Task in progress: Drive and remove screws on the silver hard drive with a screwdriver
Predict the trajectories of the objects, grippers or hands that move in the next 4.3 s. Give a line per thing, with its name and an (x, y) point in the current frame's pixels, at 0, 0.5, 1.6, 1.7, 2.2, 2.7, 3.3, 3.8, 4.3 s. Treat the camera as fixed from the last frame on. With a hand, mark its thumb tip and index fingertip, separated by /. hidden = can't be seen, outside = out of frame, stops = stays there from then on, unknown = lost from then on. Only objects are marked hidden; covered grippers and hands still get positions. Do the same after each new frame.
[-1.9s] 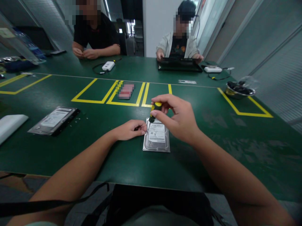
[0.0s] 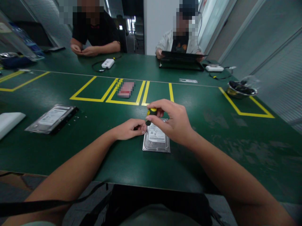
right hand: (148, 117)/(147, 110) (152, 113)/(144, 107) (150, 113)/(144, 107) (151, 114)/(142, 108) (145, 119)/(144, 112) (147, 117)/(141, 112) (149, 116)/(141, 111) (146, 116)/(145, 112) (146, 116)/(142, 111)

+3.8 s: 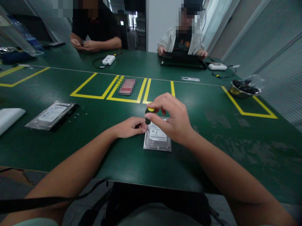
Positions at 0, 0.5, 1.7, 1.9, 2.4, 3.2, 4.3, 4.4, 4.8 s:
black and yellow screwdriver: (149, 116) (150, 116) (149, 116) (150, 115) (182, 105) (193, 124) (197, 128) stops
left hand: (146, 131)/(145, 131) (146, 131)/(145, 131) (147, 131)/(145, 130) (146, 131)/(145, 131) (146, 132)/(146, 131) (147, 134)/(146, 130) (117, 120)/(116, 119) (104, 119)/(101, 116) (86, 122)/(77, 124)
right hand: (148, 114)/(147, 110) (149, 114)/(145, 109) (148, 115)/(145, 110) (150, 114)/(148, 105) (179, 105)/(177, 99) (192, 134)/(192, 130) (172, 150)/(169, 140) stops

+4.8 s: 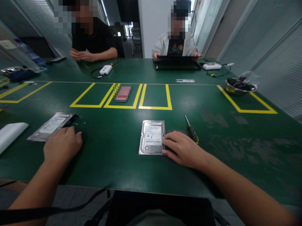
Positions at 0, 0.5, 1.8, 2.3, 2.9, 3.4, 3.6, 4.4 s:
left hand: (82, 132)/(75, 134) (84, 125)/(87, 119) (98, 122)/(100, 120) (145, 132)/(147, 133) (157, 133)/(157, 132) (157, 130)/(154, 129) (155, 131)/(154, 129) (159, 136)/(156, 135)

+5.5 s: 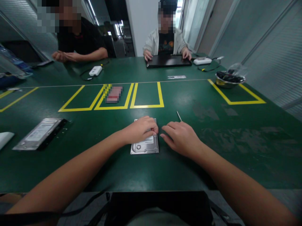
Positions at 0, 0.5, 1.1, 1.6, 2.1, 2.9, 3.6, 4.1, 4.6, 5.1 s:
black and yellow screwdriver: (181, 120) (181, 120) (181, 120) (181, 120) (178, 119) (177, 119) (180, 112) (169, 118) (167, 119) (165, 120)
left hand: (156, 132)/(156, 135) (158, 133)/(156, 135) (158, 133)/(156, 136) (157, 133)/(156, 135) (153, 142)/(154, 134) (155, 151)/(155, 135) stops
right hand: (163, 135)/(164, 132) (163, 135)/(166, 133) (163, 135)/(164, 132) (163, 134)/(164, 132) (177, 129)/(179, 125) (182, 123)/(184, 120) (186, 109)/(184, 106) (174, 118)/(174, 113) (172, 121)/(174, 114) (171, 123)/(172, 115)

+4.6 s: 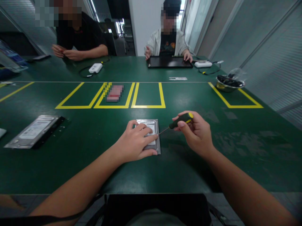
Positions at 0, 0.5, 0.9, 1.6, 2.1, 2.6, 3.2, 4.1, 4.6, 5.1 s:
black and yellow screwdriver: (178, 122) (177, 123) (174, 123) (161, 121) (158, 120) (158, 119) (159, 122) (160, 121) (162, 119) (158, 121)
right hand: (178, 123)/(179, 116) (177, 125)/(177, 117) (171, 127)/(172, 112) (159, 125)/(153, 116) (156, 119)/(152, 113) (162, 113)/(157, 115) (167, 116)/(159, 120) (168, 115)/(161, 120) (162, 116)/(164, 114) (160, 119)/(157, 117)

